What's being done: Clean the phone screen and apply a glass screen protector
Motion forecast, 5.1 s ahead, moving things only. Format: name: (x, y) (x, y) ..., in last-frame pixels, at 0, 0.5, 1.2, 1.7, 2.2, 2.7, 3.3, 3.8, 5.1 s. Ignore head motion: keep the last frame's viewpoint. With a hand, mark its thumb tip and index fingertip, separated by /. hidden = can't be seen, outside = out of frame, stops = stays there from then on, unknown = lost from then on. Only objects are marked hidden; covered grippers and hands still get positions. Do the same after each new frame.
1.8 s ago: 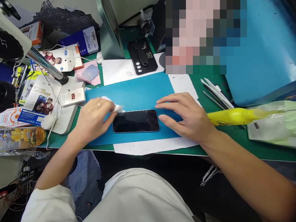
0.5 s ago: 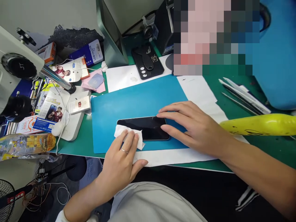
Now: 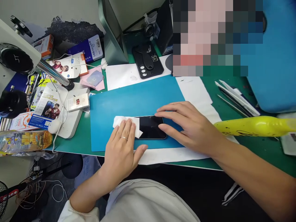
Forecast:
white cleaning wipe: (127, 126) (125, 130) (134, 122) (144, 122) (150, 127) (152, 126) (155, 124) (155, 123) (141, 132)
left hand: (144, 149)/(135, 128) (140, 146)/(133, 126) (150, 145)/(143, 124) (159, 147)/(152, 124) (166, 151)/(159, 127) (169, 149)/(162, 125) (175, 154)/(164, 126) (172, 148)/(164, 122) (144, 143)/(146, 137)
right hand: (159, 125)/(153, 118) (159, 126)/(152, 119) (166, 118)/(153, 112) (168, 115)/(156, 107) (171, 110)/(157, 104) (171, 108)/(157, 102) (169, 110)/(156, 103) (169, 110)/(157, 103) unknown

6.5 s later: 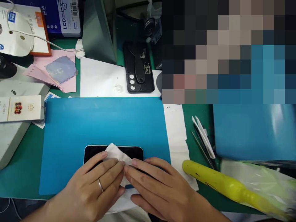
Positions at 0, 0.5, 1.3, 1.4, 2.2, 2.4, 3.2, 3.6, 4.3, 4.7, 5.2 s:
white cleaning wipe: (118, 159) (119, 161) (119, 165) (118, 164) (122, 170) (125, 170) (127, 159) (137, 156) (136, 158) (101, 173) (80, 169)
left hand: (121, 184)/(128, 174) (122, 186)/(122, 183) (114, 173)/(125, 173) (117, 174)/(127, 172) (119, 190)/(133, 177) (121, 189)/(135, 177) (126, 181)/(131, 157) (133, 174)/(142, 154) (128, 177)/(142, 156) (95, 195)/(105, 167) (79, 187)/(87, 170)
right hand: (132, 195)/(124, 177) (133, 187)/(128, 178) (155, 159)/(149, 151) (156, 159)/(150, 151) (157, 162)/(146, 149) (156, 159)/(144, 147) (157, 160)/(142, 147) (157, 159)/(144, 147) (153, 156)/(144, 142) (145, 159)/(137, 148) (140, 189)/(129, 177)

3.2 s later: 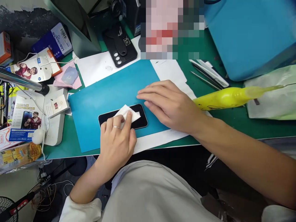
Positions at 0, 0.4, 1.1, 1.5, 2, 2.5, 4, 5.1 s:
white cleaning wipe: (127, 115) (135, 110) (136, 113) (113, 129) (99, 130) (99, 103) (107, 105) (100, 100)
left hand: (131, 128)/(131, 113) (135, 123)/(139, 108) (133, 127)/(140, 110) (112, 143)/(114, 126) (102, 141)/(103, 130) (94, 103)/(99, 102) (106, 101)/(110, 100) (115, 133)/(106, 107)
right hand: (145, 104)/(132, 100) (145, 103)/(133, 99) (144, 103)/(133, 97) (141, 110)/(131, 103) (140, 129)/(125, 119) (120, 134)/(105, 115) (131, 123)/(118, 124) (106, 112)/(105, 111)

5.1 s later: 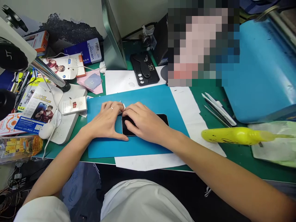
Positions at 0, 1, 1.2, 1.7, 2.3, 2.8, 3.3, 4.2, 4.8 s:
white cleaning wipe: (123, 107) hidden hidden hidden (124, 102) (122, 104) (110, 107) (158, 147) (158, 146)
left hand: (131, 142)/(125, 114) (131, 139)/(127, 116) (131, 140)/(127, 116) (132, 141)/(128, 117) (131, 139)/(128, 116) (125, 110)/(121, 114) (111, 110)/(111, 108) (142, 141)/(143, 125) (147, 148)/(150, 147)
right hand: (126, 119)/(123, 118) (127, 115)/(124, 117) (127, 114)/(125, 117) (126, 113)/(124, 117) (190, 141)/(184, 129) (180, 144)/(172, 135) (175, 144)/(168, 131) (156, 144)/(156, 148) (163, 143)/(172, 156)

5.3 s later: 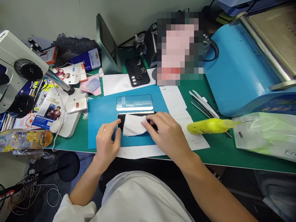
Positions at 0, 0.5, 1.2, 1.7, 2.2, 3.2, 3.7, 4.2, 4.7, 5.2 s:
white cleaning wipe: (135, 125) (127, 121) (127, 118) (122, 121) (119, 127) (139, 125) (120, 123) (127, 119) (141, 124) (152, 123)
left hand: (119, 129)/(123, 121) (145, 142)/(134, 121) (149, 144)/(137, 119) (137, 140)/(128, 117) (134, 145)/(127, 123) (159, 147)/(147, 123) (125, 133)/(125, 123) (154, 139)/(140, 116) (154, 148)/(152, 126) (160, 144)/(162, 123)
right hand: (143, 121)/(145, 121) (159, 129)/(153, 118) (158, 129)/(154, 116) (148, 134)/(156, 109) (151, 134)/(157, 112) (162, 129)/(158, 110) (160, 129)/(156, 112) (159, 130)/(156, 112) (161, 129)/(157, 111) (166, 126)/(164, 108)

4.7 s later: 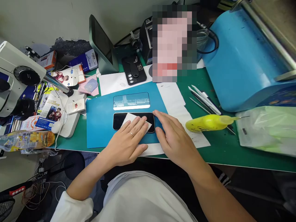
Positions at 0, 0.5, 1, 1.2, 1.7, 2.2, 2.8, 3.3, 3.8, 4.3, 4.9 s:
white cleaning wipe: (136, 123) (148, 122) (146, 121) (143, 119) (145, 119) (127, 119) (135, 123) (119, 119) (146, 120) (117, 123) (129, 116)
left hand: (149, 147)/(148, 125) (156, 143)/(158, 122) (163, 137)/(155, 116) (158, 134)/(151, 114) (167, 137)/(154, 114) (150, 131)/(133, 110) (154, 140)/(142, 117) (140, 134)/(127, 112) (170, 142)/(158, 116) (132, 139)/(122, 119) (157, 136)/(139, 109)
right hand: (156, 128)/(152, 110) (161, 125)/(158, 106) (159, 126)/(157, 107) (160, 127)/(157, 107) (160, 127)/(157, 108) (157, 127)/(156, 107) (158, 129)/(157, 110) (155, 128)/(153, 110) (159, 128)/(155, 110) (151, 128)/(151, 109) (158, 129)/(156, 109)

